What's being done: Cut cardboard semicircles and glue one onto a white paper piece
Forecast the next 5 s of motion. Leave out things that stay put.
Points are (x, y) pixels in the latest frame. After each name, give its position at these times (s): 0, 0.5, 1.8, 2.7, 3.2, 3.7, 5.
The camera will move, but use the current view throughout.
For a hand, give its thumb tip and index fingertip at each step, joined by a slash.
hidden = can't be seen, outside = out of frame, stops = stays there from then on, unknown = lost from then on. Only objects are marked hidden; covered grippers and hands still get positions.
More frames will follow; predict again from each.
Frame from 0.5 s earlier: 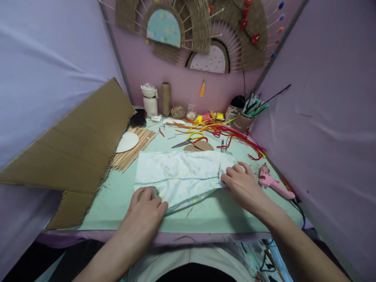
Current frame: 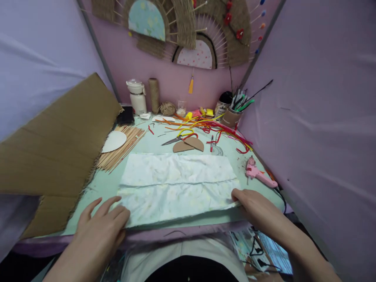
light blue floral fabric: (178, 188) (179, 192) (178, 177) (172, 163) (176, 177) (173, 177) (160, 177)
left hand: (119, 225)/(124, 227) (110, 214)/(108, 218) (135, 159)/(132, 160) unknown
right hand: (246, 204)/(237, 205) (246, 203)/(246, 204) (228, 165)/(230, 165) (245, 152)/(246, 154) (225, 161)/(230, 157) (230, 180)/(232, 183) (211, 182)/(216, 167)

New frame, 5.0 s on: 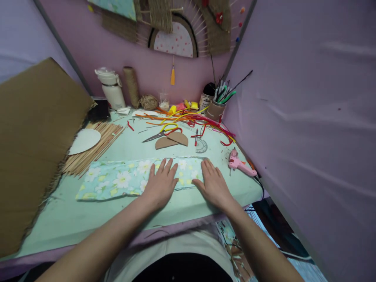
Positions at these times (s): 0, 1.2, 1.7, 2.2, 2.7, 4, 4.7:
left hand: (175, 178)/(177, 166) (175, 159)/(170, 160) (175, 159)/(170, 160) (175, 159)/(170, 160) (187, 166)/(187, 164) (193, 180)/(198, 176) (193, 174)/(195, 175)
right hand: (195, 178)/(200, 162) (213, 169)/(216, 172) (215, 169)/(216, 170) (215, 179)/(213, 172) (216, 177)/(216, 170) (209, 177)/(207, 178) (204, 184)/(204, 188)

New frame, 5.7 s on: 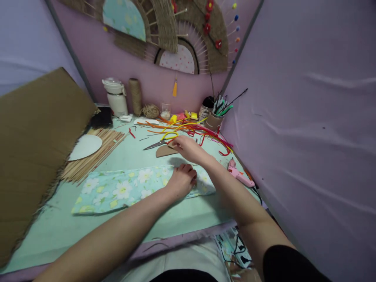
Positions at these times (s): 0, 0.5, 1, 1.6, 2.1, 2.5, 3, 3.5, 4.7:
light blue floral fabric: (141, 186) (143, 188) (143, 186) (156, 177) (152, 173) (158, 173) (166, 172) (147, 134) (155, 140)
red and yellow handled scissors: (163, 141) (163, 141) (187, 108) (209, 138) (191, 144) (186, 147) (206, 140) (193, 147) (201, 145)
left hand: (195, 181)/(195, 178) (195, 181)/(195, 178) (187, 169)/(189, 165) (163, 144)/(163, 144) (145, 146)/(147, 144) (171, 145)/(170, 145) (149, 184)/(150, 172) (157, 91)/(144, 60) (165, 151)/(162, 147)
right hand: (177, 145)/(174, 146) (169, 137)/(165, 134) (190, 116)/(190, 111) (199, 140)/(199, 144) (181, 152)/(188, 148) (177, 160)/(181, 149) (191, 144)/(198, 145) (180, 150)/(183, 149) (187, 143)/(192, 146)

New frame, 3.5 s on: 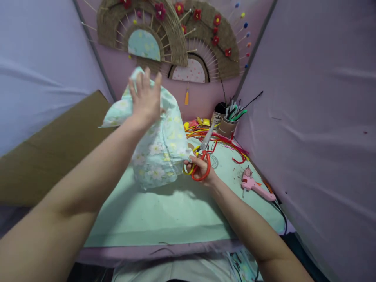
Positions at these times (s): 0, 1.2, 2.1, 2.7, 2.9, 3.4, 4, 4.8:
light blue floral fabric: (157, 141) (166, 146) (160, 143) (167, 146) (167, 147) (166, 146) (160, 144) (161, 148)
red and yellow handled scissors: (201, 153) (210, 151) (207, 151) (209, 153) (210, 153) (209, 153) (203, 198) (190, 199)
left hand: (167, 102)/(155, 77) (175, 156)/(171, 152) (180, 147)/(179, 144) unknown
right hand: (188, 156)/(191, 155) (197, 149)/(202, 151) (198, 147)/(197, 150) (193, 154)/(196, 156) (193, 155)/(196, 159) (197, 149)/(198, 158) (197, 205)/(192, 205) (184, 204)/(182, 209)

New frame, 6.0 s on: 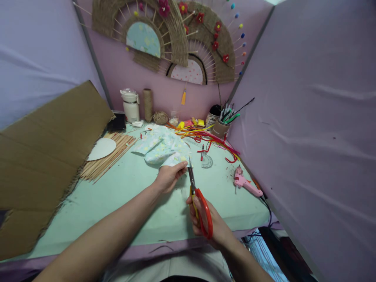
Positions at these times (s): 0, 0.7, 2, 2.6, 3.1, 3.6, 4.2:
red and yellow handled scissors: (194, 193) (194, 193) (195, 192) (219, 178) (194, 153) (197, 152) (220, 153)
left hand: (189, 161)/(185, 158) (188, 162)/(183, 159) (183, 160)/(179, 156) (178, 157)/(175, 154) (181, 156)/(178, 160) (180, 157)/(171, 162) (163, 149)/(152, 158)
right hand: (194, 195)/(188, 203) (192, 195)/(187, 204) (192, 194)/(188, 204) (203, 190)/(210, 190) (179, 162)/(188, 160) (184, 158)/(191, 156) (204, 152)/(212, 155)

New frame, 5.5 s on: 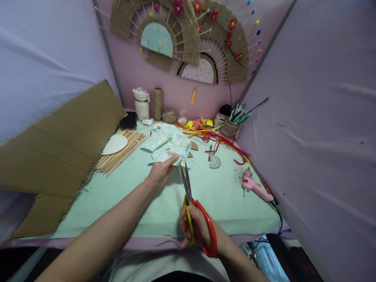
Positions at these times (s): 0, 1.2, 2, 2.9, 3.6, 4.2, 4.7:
red and yellow handled scissors: (190, 202) (185, 190) (190, 194) (191, 189) (191, 201) (195, 201) (197, 193)
left hand: (181, 155)/(177, 151) (185, 160)/(184, 151) (188, 163)/(183, 151) (190, 164)/(184, 151) (187, 161)/(181, 149) (190, 164)/(182, 149) (192, 168)/(188, 153)
right hand: (188, 202)/(181, 216) (180, 190)/(175, 200) (186, 197)/(180, 204) (186, 192)/(180, 200) (194, 199)/(181, 211) (195, 200)/(184, 211) (196, 193)/(187, 204)

